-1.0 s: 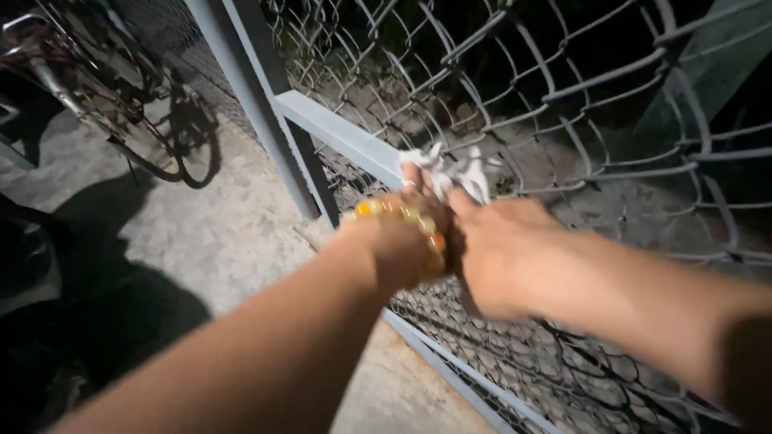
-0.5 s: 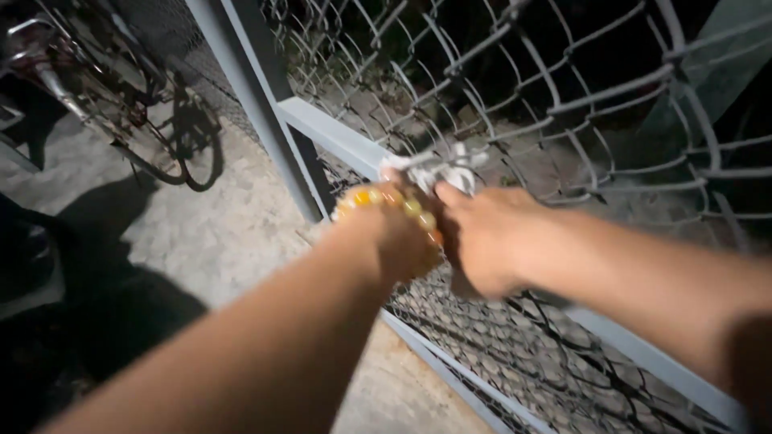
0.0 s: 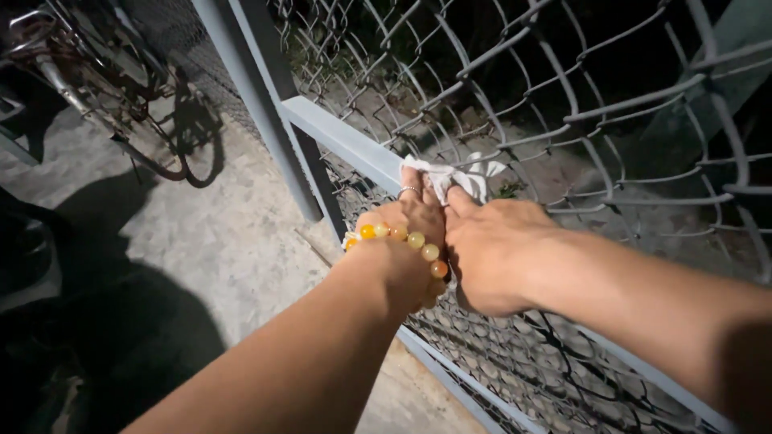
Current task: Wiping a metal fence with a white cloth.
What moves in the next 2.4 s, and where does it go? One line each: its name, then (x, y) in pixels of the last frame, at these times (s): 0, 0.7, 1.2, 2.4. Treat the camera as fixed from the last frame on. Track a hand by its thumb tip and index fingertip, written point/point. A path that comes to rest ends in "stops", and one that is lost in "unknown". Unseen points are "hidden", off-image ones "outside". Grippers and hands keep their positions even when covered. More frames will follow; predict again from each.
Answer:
white cloth: (449, 177) (435, 173) (485, 201) (468, 187)
left hand: (420, 294)/(437, 191) (419, 276)/(423, 205) (471, 302)/(458, 264) (465, 217)/(436, 174)
right hand: (483, 266)/(453, 214) (466, 268)/(450, 222) (537, 318)/(526, 232) (531, 303)/(501, 237)

